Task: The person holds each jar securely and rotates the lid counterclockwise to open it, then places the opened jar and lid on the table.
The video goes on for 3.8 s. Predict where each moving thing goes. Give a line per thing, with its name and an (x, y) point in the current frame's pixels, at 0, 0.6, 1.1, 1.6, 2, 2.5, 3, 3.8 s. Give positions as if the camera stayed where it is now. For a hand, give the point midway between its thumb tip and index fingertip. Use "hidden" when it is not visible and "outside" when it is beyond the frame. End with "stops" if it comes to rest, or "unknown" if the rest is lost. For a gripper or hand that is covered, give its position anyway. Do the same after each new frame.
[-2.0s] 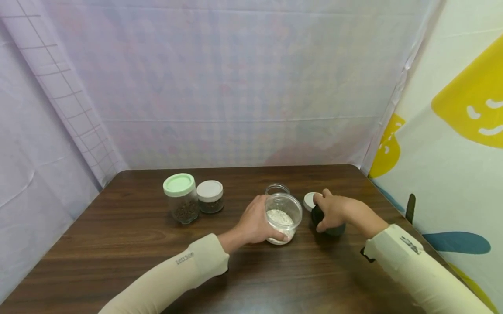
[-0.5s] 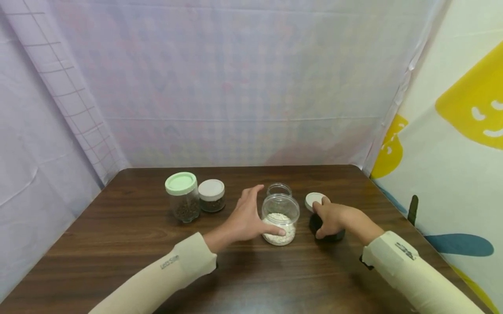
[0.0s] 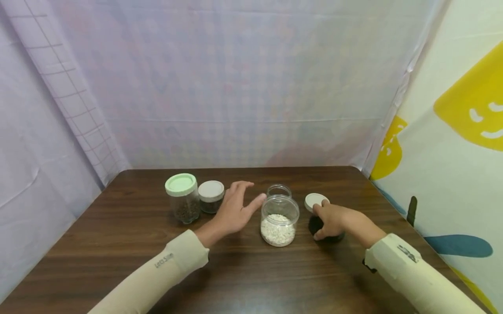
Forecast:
short clear jar of coffee beans: (211, 205) hidden hidden (219, 203) (223, 204) (230, 208) (236, 199) (268, 206)
larger white lid: (211, 190) (211, 190) (211, 190) (217, 190) (220, 192) (229, 194) (236, 184) (269, 186)
left hand: (258, 191) (229, 182) (224, 184) (215, 188) (217, 191) (225, 198) (235, 191) (268, 194)
right hand: (312, 227) (308, 222) (307, 223) (306, 223) (305, 224) (305, 220) (304, 210) (283, 173)

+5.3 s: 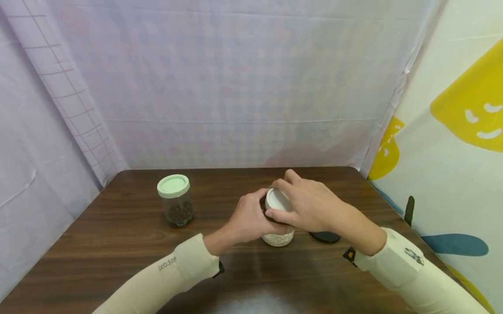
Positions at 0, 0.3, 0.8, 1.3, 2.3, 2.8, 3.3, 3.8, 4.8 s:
short clear jar of coffee beans: (270, 216) (269, 216) (270, 220) (274, 224) (275, 219) (276, 222) (278, 224) (284, 223) (278, 220)
larger white lid: (278, 201) (279, 203) (280, 209) (283, 210) (281, 202) (284, 208) (287, 211) (287, 210) (283, 204)
right hand: (267, 200) (268, 201) (268, 209) (273, 210) (273, 198) (273, 206) (277, 210) (279, 177) (273, 200)

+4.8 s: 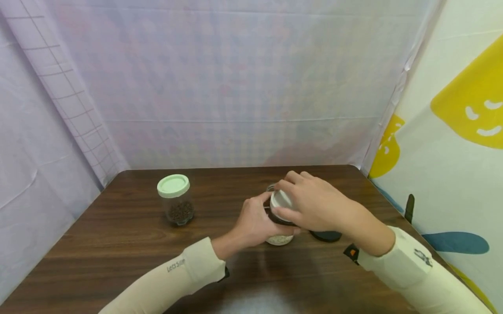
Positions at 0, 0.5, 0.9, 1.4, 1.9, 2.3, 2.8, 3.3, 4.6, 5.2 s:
right hand: (272, 200) (275, 207) (269, 192) (276, 193) (271, 198) (273, 204) (272, 204) (275, 184) (275, 208) (278, 183)

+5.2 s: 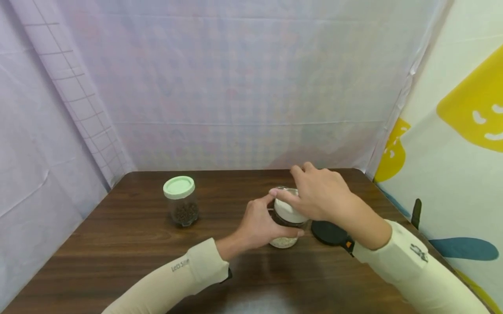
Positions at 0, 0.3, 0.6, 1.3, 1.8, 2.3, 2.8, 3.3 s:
larger white lid: (289, 208) (286, 201) (285, 201) (288, 207) (288, 206) (284, 201) (285, 207) (290, 197)
right hand: (282, 185) (280, 197) (277, 200) (283, 209) (277, 184) (275, 198) (278, 208) (284, 199)

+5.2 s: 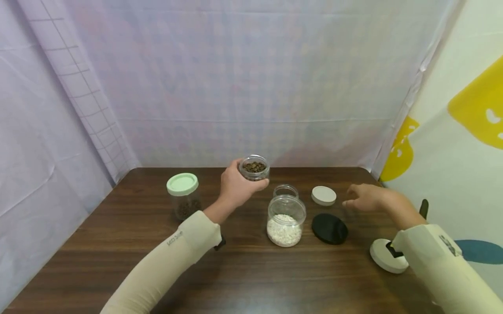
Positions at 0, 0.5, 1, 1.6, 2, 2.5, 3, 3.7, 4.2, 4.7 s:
short clear jar of coffee beans: (254, 171) (251, 182) (257, 190) (257, 194) stops
tall jar with green lid: (185, 196) (185, 196) (185, 196) (185, 196) (185, 196) (185, 196) (185, 196) (186, 199) (186, 202) (199, 195)
left hand: (255, 170) (250, 183) (257, 195) (254, 190) (256, 180) (223, 176) (177, 185) (182, 199) (186, 200) (199, 194)
right hand: (342, 199) (335, 202) (327, 204) (323, 207) (319, 206) stops

